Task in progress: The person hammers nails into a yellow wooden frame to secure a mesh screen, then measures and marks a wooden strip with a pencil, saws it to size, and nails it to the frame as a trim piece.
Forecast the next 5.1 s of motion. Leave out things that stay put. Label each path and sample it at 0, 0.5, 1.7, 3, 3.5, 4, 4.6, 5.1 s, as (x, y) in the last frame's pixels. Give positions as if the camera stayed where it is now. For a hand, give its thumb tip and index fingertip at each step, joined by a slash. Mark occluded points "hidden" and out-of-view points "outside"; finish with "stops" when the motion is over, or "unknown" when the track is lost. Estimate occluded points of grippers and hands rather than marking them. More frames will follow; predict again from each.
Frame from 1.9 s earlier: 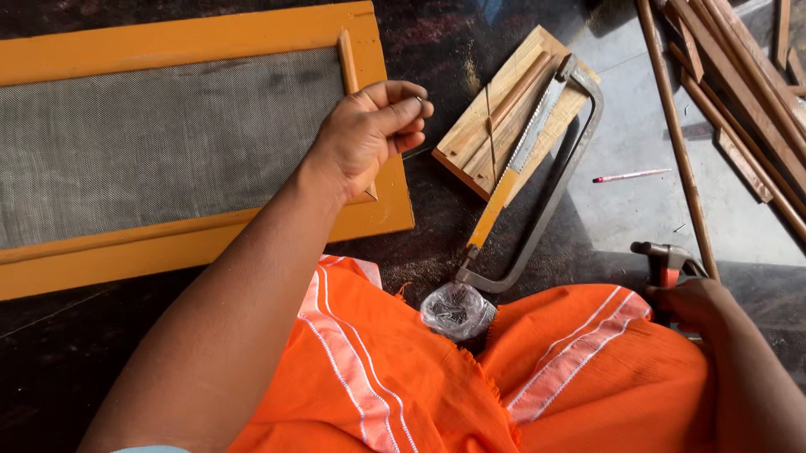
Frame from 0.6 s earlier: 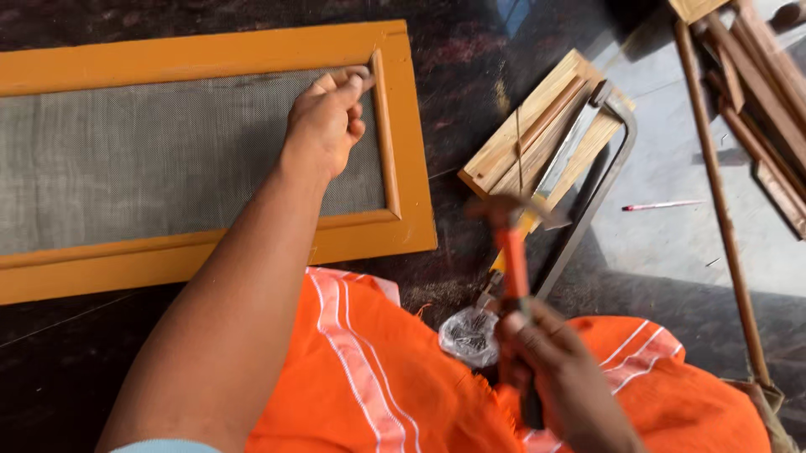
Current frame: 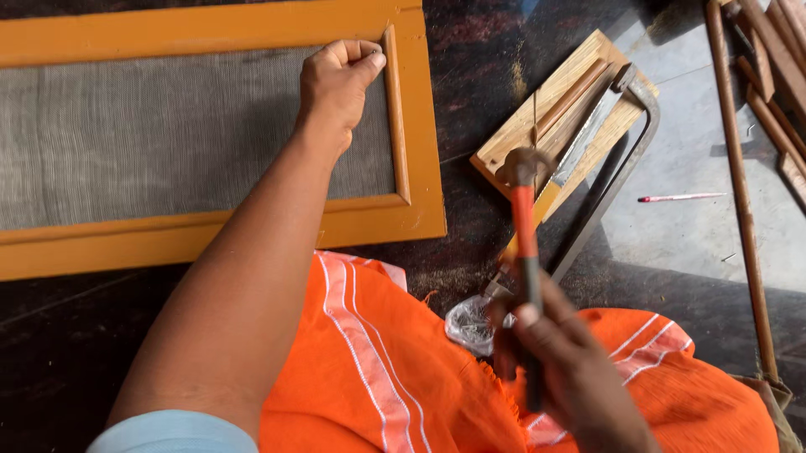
claw hammer with orange and black handle: (526, 258) (514, 247) (480, 197) (444, 90) (460, 111) (439, 91) (468, 44) (429, 94)
left hand: (382, 60)/(381, 55) (385, 41)/(384, 44) (389, 51)/(385, 48) (400, 63)/(376, 40) (400, 72)/(359, 12) (404, 74)/(365, 22) (405, 74)/(370, 24) (407, 73)/(369, 17)
right hand: (516, 311)/(499, 285) (507, 306)/(503, 272) (478, 234)/(456, 204) (450, 142)/(464, 97) (452, 155)/(467, 117) (444, 145)/(462, 86) (451, 121)/(457, 77) (444, 141)/(445, 77)

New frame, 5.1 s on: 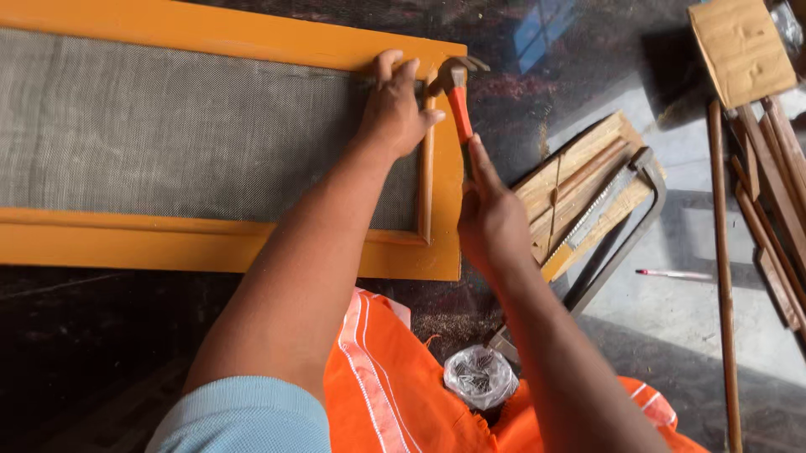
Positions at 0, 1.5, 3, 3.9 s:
claw hammer with orange and black handle: (467, 141) (568, 182) (513, 263) (501, 269)
left hand: (436, 112)/(407, 55) (481, 208)/(506, 184) (431, 190)/(428, 184) (430, 190)/(432, 182)
right hand: (475, 186)/(486, 128) (495, 215)/(506, 214) (480, 314)/(492, 312) (480, 316)/(497, 315)

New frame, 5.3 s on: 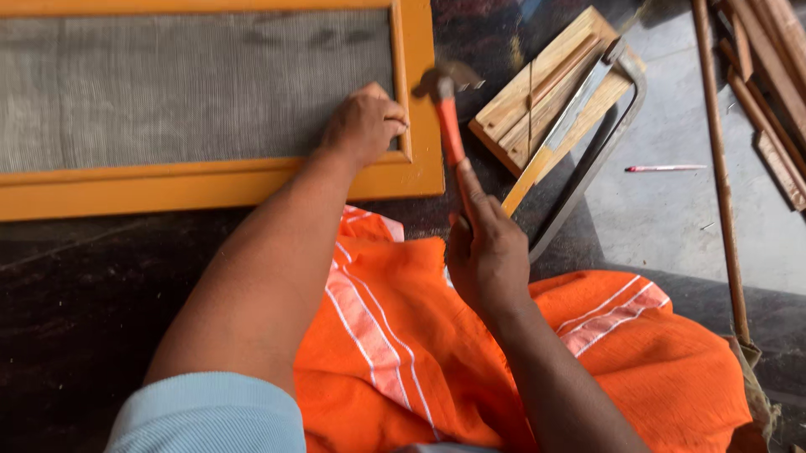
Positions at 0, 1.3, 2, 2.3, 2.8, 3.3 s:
claw hammer with orange and black handle: (458, 161) (454, 192) (431, 189) (470, 182) (444, 192) (478, 176)
left hand: (405, 128)/(406, 123) (410, 122)/(378, 75) (406, 117)/(376, 72) (407, 120)/(378, 79) stops
right hand: (458, 221)/(464, 164) (454, 250)/(466, 195) (442, 239)/(441, 181) (453, 240)/(457, 184) (453, 235)/(455, 181) (458, 247)/(453, 202)

